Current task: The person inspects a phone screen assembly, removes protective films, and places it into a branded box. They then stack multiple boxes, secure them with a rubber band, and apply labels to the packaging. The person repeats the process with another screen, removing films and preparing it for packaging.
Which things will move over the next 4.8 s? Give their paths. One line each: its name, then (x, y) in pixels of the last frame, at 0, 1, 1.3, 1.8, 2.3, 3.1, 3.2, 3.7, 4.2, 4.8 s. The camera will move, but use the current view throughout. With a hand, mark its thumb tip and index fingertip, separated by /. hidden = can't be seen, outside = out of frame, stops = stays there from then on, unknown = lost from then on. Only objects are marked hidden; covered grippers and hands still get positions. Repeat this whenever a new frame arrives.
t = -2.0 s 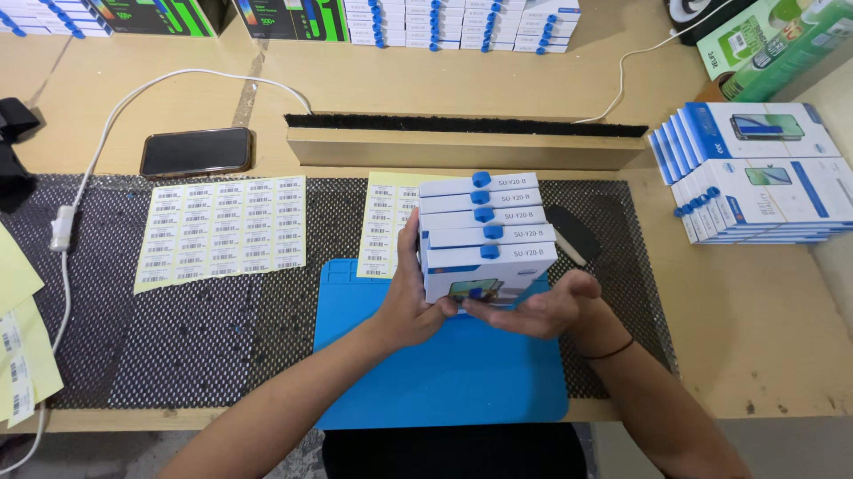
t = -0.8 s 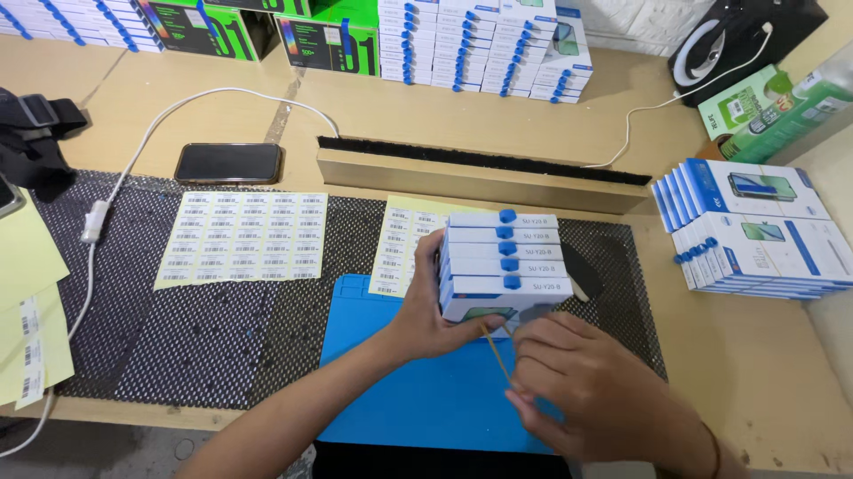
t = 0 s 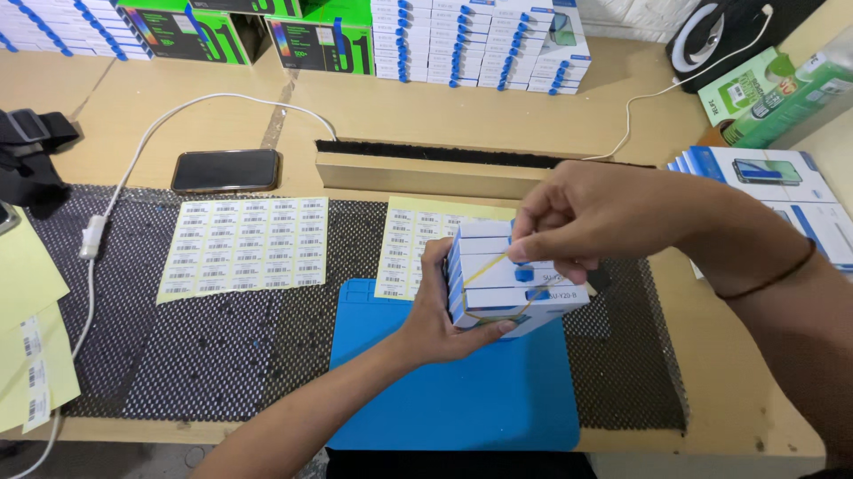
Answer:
stack of five white and blue phone screen boxes: (513, 282) (512, 275) (515, 274) (507, 268) (515, 267) (503, 273) (507, 274) (503, 273) (506, 285) (487, 286)
yellow rubber band: (490, 269) (482, 251) (470, 251) (503, 315) (505, 310) (502, 322) (503, 325) (501, 326) hidden hidden
left hand: (508, 331)/(462, 249) (511, 325)/(468, 247) (511, 326)/(472, 248) (500, 330)/(451, 244) (497, 320)/(457, 211) (480, 346)/(468, 256) (488, 353)/(463, 238) (471, 358)/(448, 251) (491, 381)/(435, 240) (485, 357)/(454, 270)
right hand: (517, 265)/(525, 279) (508, 219)/(503, 218) (475, 229)/(479, 227) (475, 256)/(469, 249) (615, 360)/(589, 196) (502, 347)/(505, 271) (505, 355)/(531, 257) (514, 365)/(516, 276) (519, 368)/(566, 252) (519, 351)/(531, 259)

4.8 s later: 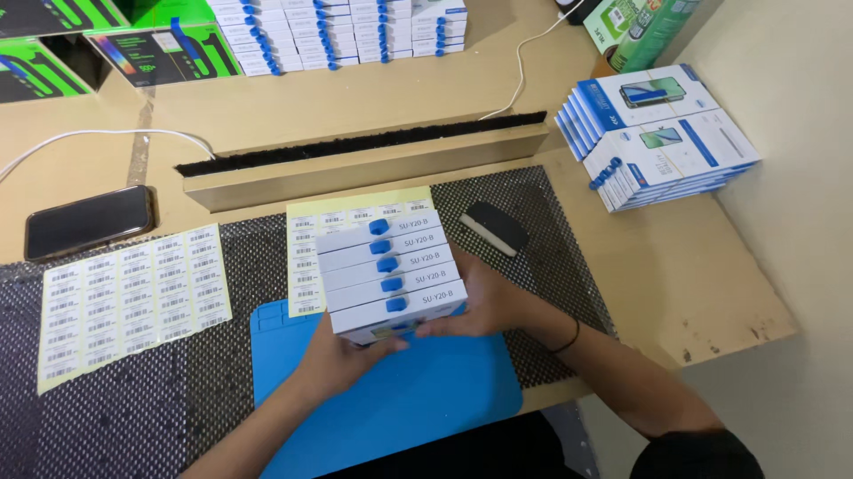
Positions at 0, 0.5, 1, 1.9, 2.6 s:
stack of five white and blue phone screen boxes: (391, 277) (638, 250) (714, 221) (733, 203) (698, 219)
yellow rubber band: hidden (632, 232) (728, 202) (743, 195) (713, 207)
left hand: (406, 349)/(357, 267) (517, 261)/(519, 217) (617, 118)/(614, 136) (685, 75)/(645, 95) (653, 224)/(649, 230)
right hand: (426, 338)/(415, 242) (678, 269)/(637, 240) (766, 204)/(702, 239) (775, 200)/(779, 225) (750, 255)/(738, 255)

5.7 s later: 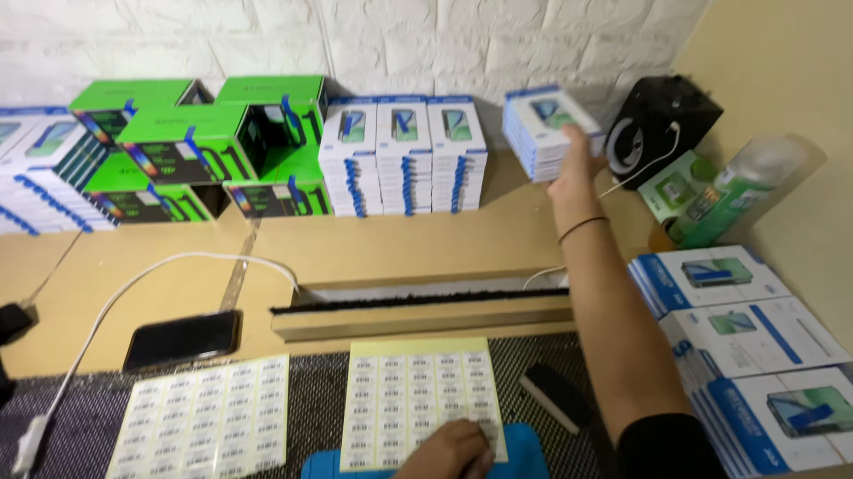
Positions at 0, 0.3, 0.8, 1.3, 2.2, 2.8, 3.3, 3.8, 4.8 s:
stack of five white and blue phone screen boxes: (549, 130) (568, 205) (463, 470) (473, 404) (482, 404) outside (472, 457) (471, 436) (488, 411)
yellow rubber band: hidden hidden (483, 458) (478, 461) (479, 473) (456, 467) (463, 425) (461, 402) (469, 393)
left hand: (495, 460)/(483, 468) outside (364, 423)/(440, 443) outside/(414, 399) outside/(416, 409) (404, 473)/(414, 478) (413, 455)/(421, 458) (415, 449)/(422, 449) (416, 457)/(424, 471)
right hand: (563, 136)/(586, 145) (641, 225)/(603, 187) (505, 434)/(493, 435) outside/(500, 378) outside/(457, 454) outside/(475, 449) outside/(488, 475) (530, 449)/outside outside

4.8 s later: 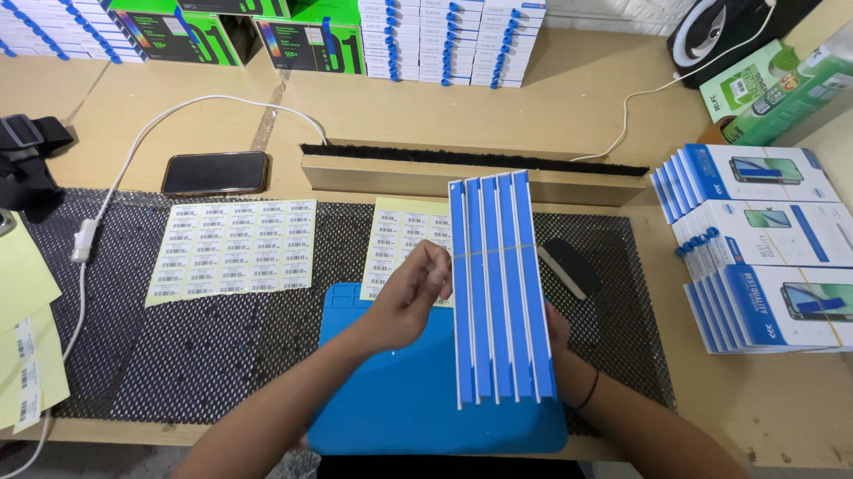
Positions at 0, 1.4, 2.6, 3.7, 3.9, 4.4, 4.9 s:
stack of five white and blue phone screen boxes: (500, 287) (417, 401) (504, 254) (294, 245) (286, 262) (274, 253) (274, 253)
yellow rubber band: (490, 250) (414, 321) hidden (315, 239) (305, 246) (294, 243) (283, 240)
left hand: (441, 277)/(447, 288) (396, 267)/(375, 297) (489, 321)/(432, 223) (293, 259)/(271, 277) (289, 260)/(258, 284) (305, 219)/(281, 213) (444, 264)/(430, 252)
right hand: (525, 342)/(515, 363) (455, 429)/(416, 429) (477, 321)/(471, 284) (285, 279)/(316, 285) (290, 284)/(325, 297) outside unknown

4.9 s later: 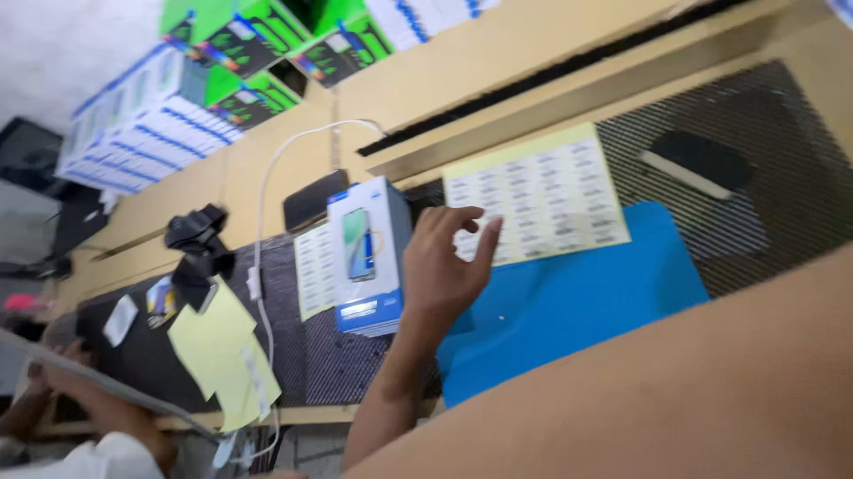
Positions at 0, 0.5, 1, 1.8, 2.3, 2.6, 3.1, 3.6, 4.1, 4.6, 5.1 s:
yellow sheet of barcode labels: (536, 197) (536, 197) (536, 197) (551, 222) (575, 280) (590, 325) (585, 332) (585, 306) (584, 318) (587, 318) (562, 280)
small white barcode label: hidden hidden hidden hidden hidden (538, 252) (534, 252) (529, 162) (505, 126) stops
small white barcode label: hidden hidden hidden hidden hidden hidden hidden (548, 235) (547, 244) (552, 244) (532, 198)
left hand: (498, 230)/(480, 222) (521, 263)/(508, 251) (518, 218)/(482, 198) (521, 239)/(499, 212) (524, 270)/(524, 263) (527, 240)/(542, 253) (532, 249)/(554, 255) (502, 234)/(520, 249) (506, 237)/(522, 252) (508, 237)/(525, 255) (502, 220)/(515, 234)

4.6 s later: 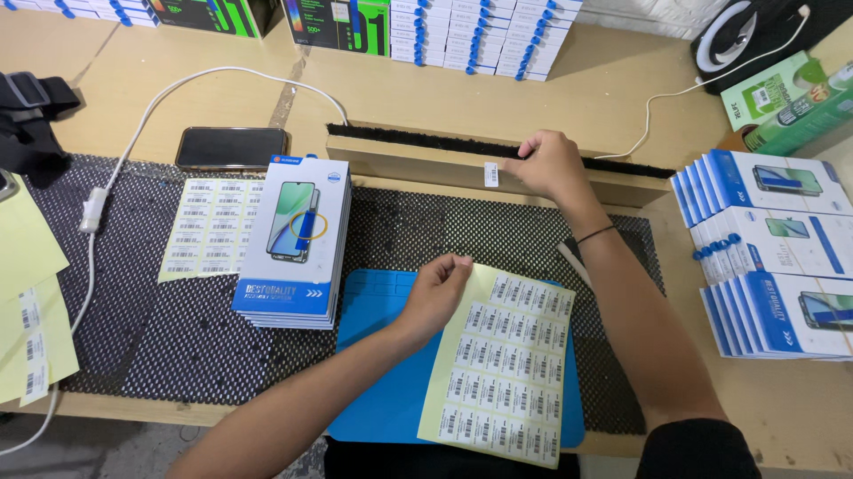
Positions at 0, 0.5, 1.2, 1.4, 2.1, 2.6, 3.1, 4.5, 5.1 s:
yellow sheet of barcode labels: (500, 363) (485, 323) (485, 317) (487, 302) (489, 312) (491, 307) (484, 309) (502, 300) (498, 291)
small white barcode label: (512, 289) (502, 243) (486, 245) (490, 219) (506, 176) stops
small white barcode label: hidden hidden hidden (474, 263) (479, 273) (478, 269) hidden (521, 175) (526, 174)
left hand: (475, 268)/(486, 289) (473, 251)/(477, 268) (450, 248)/(468, 258) (443, 245)/(461, 256) (450, 248)/(467, 268) (446, 244)/(466, 262) (455, 246)/(464, 267) (451, 238)/(461, 265) (446, 235)/(460, 253)
right hand: (505, 175)/(520, 166) (485, 252)/(483, 239) (476, 275)/(475, 275) (502, 233)/(498, 224) (505, 169)/(516, 158) (532, 191)/(544, 186) (465, 303)/(461, 297) (522, 172)/(542, 161) (484, 315)/(474, 289)

